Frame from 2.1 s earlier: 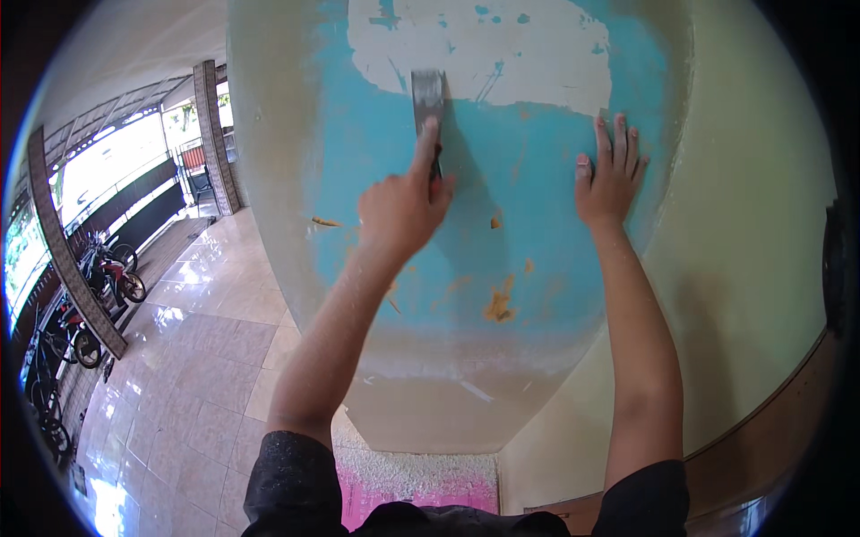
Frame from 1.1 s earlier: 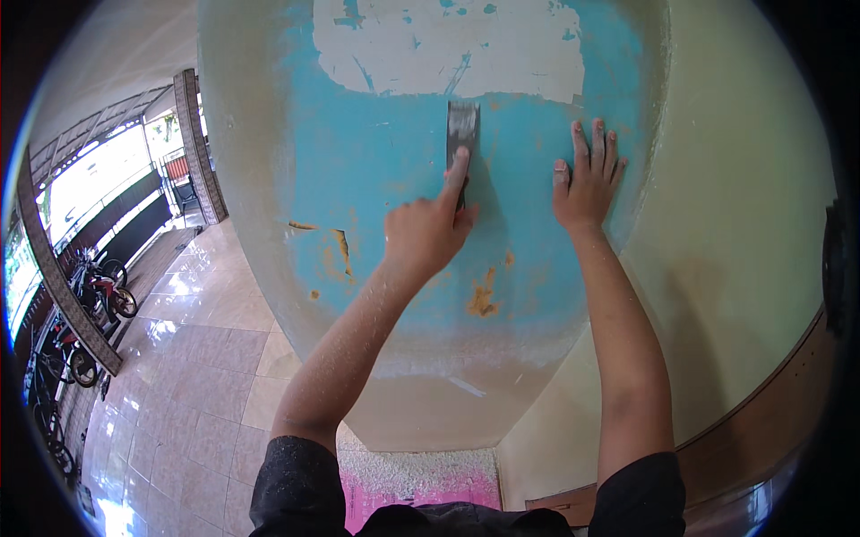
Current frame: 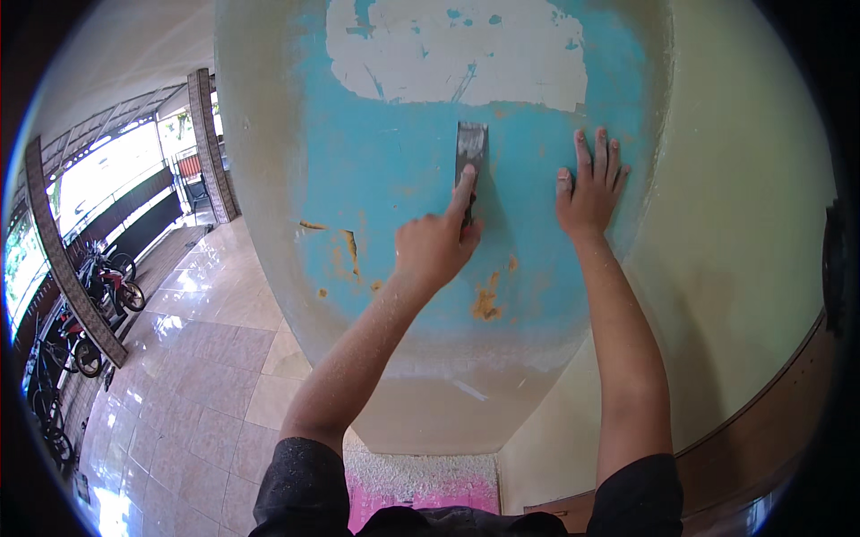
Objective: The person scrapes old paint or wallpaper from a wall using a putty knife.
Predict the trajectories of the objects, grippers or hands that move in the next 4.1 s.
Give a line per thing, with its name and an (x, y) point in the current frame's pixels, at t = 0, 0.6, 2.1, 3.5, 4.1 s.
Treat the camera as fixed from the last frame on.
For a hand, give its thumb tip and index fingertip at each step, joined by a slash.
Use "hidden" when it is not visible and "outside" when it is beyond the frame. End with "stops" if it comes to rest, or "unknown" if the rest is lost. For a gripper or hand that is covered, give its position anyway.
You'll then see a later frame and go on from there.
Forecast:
putty knife with black and orange handle: (469, 173) (435, 273) (565, 192) (578, 184) (605, 173)
left hand: (472, 226)/(461, 165) (439, 317)/(433, 271) (404, 98)/(408, 51) (398, 104)/(399, 58) unknown

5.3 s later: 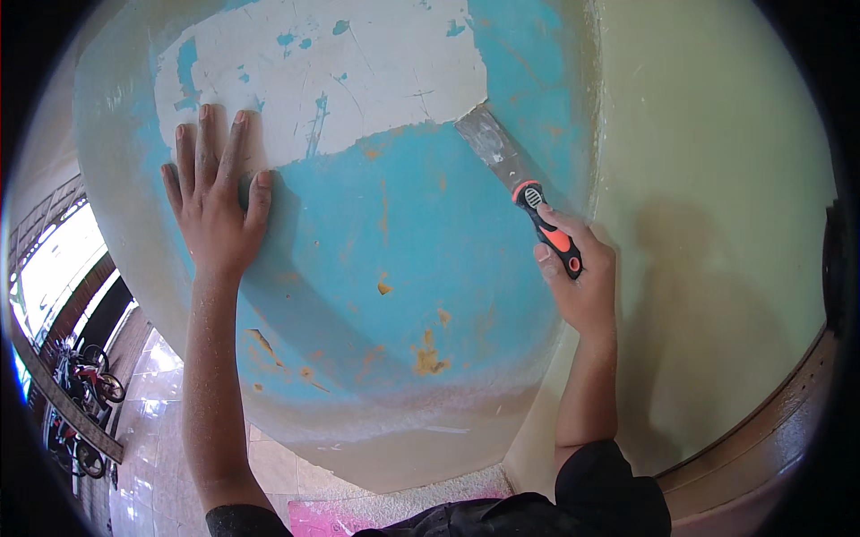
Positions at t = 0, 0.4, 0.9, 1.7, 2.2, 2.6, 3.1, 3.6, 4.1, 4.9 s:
putty knife with black and orange handle: (523, 185) (490, 207) (470, 205) (501, 145) (489, 110) (474, 81) (398, 106) (355, 142) (378, 45) (267, 200)
left hand: (264, 169)/(245, 117) (264, 169)/(247, 116) (266, 171)/(249, 117) (264, 169)/(248, 116) (266, 170)/(249, 115) (267, 172)/(251, 114) (225, 104)/(210, 51) (227, 114)/(207, 62) (229, 134)/(198, 84) (299, 268)/(250, 201)
right hand: (540, 249)/(545, 208) (491, 279)/(502, 238) (469, 281)/(486, 238) (488, 219)/(509, 180) (480, 175)/(503, 135) (456, 160)/(481, 114) (399, 203)/(403, 141) (359, 214)/(367, 154) (377, 129)/(398, 74) (296, 282)/(295, 210)

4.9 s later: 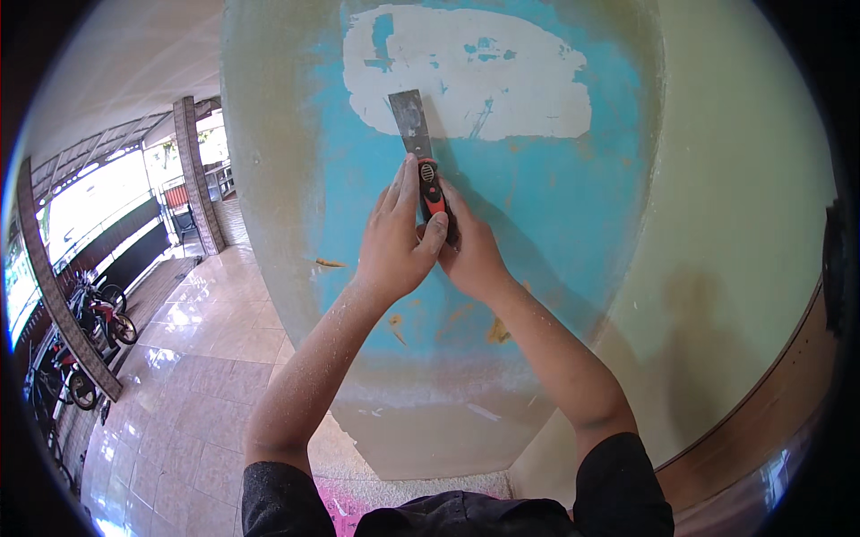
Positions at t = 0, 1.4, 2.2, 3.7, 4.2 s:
putty knife with black and orange handle: (423, 160) (280, 99) (278, 84) (277, 74) (284, 103)
left hand: (440, 218)/(410, 156) (259, 127)/(274, 94) (246, 105)/(273, 80) (253, 95)/(274, 71) (258, 126)/(282, 99)
right hand: (427, 231)/(441, 174) (516, 100)/(513, 63) (519, 103)/(511, 68) (520, 104)/(512, 70) unknown

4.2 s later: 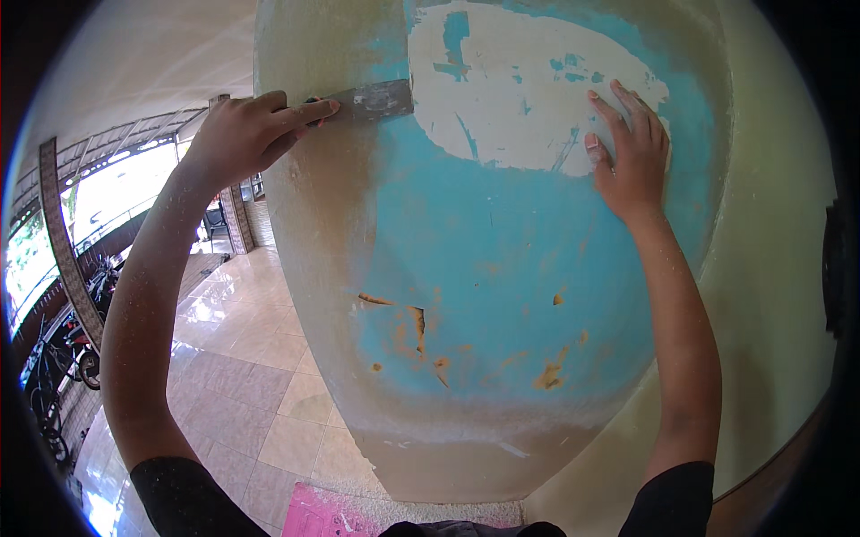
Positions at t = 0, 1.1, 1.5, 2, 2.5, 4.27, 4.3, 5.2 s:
putty knife with black and orange handle: (327, 109) (333, 136) (342, 148) (349, 163) (367, 184) (481, 236) (487, 236) (587, 234)
left hand: (295, 134)/(325, 104) (311, 167)/(338, 133) (314, 185)/(342, 149) (325, 204)/(355, 161) (339, 228)/(370, 181) (486, 289)/(486, 225) (493, 289)/(492, 225) (596, 284)/(589, 218)

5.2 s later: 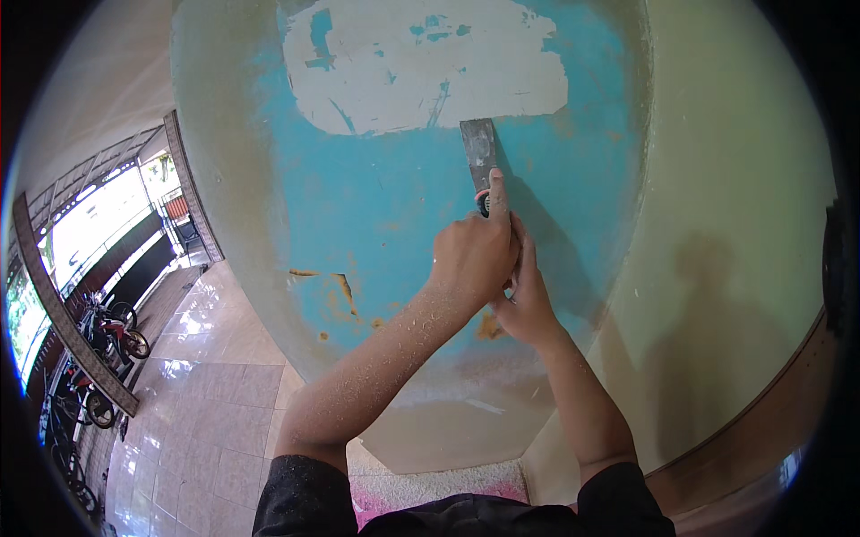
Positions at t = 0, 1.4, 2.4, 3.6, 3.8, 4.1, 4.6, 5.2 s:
putty knife with black and orange handle: (485, 189) (467, 197) (442, 199) (495, 212) (544, 225) (568, 208) (582, 188) (580, 182)
left hand: (502, 235)/(485, 174) (341, 174)/(327, 127) (348, 173)/(331, 125) (346, 173)/(332, 123) (349, 177)/(338, 127) (415, 180)/(408, 124) (447, 179)/(448, 127) (440, 178)/(436, 127)
right hand: (480, 284)/(513, 216) (454, 269)/(482, 223) (425, 274)/(455, 227) (472, 272)/(507, 239) (525, 278)/(554, 250) (555, 262)/(578, 234) (589, 230)/(600, 204) (594, 223)/(600, 195)

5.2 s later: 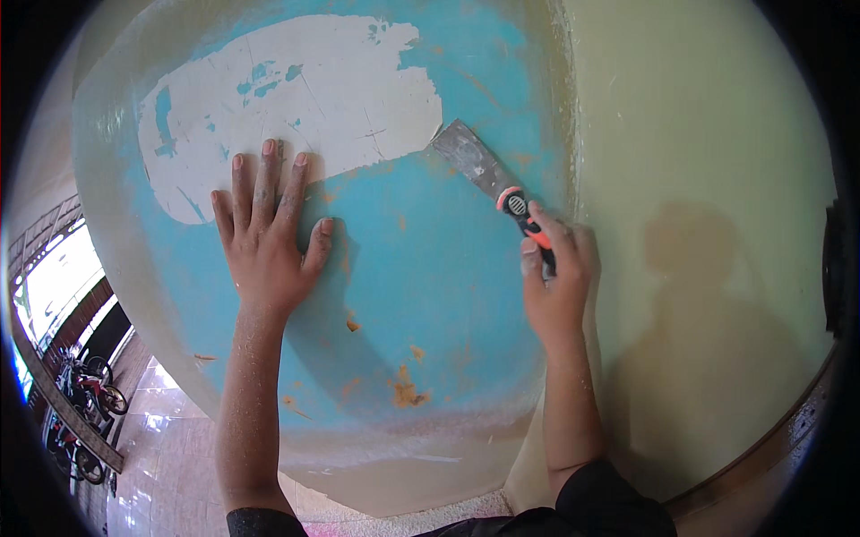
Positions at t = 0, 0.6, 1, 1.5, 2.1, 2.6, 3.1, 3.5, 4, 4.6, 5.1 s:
putty knife with black and orange handle: (505, 192) (453, 246) (455, 207) (470, 197) (479, 203) (477, 181) (474, 152) (478, 191) (478, 183) (476, 147) (480, 182)
right hand: (532, 244)/(535, 205) (454, 306)/(469, 253) (444, 270)/(455, 208) (464, 263)/(472, 199) (474, 266)/(479, 204) (476, 245)/(478, 184) (472, 216)/(472, 156) (476, 252)/(479, 194) (474, 250)/(476, 189) (475, 212)/(475, 152) (480, 248)/(480, 186)

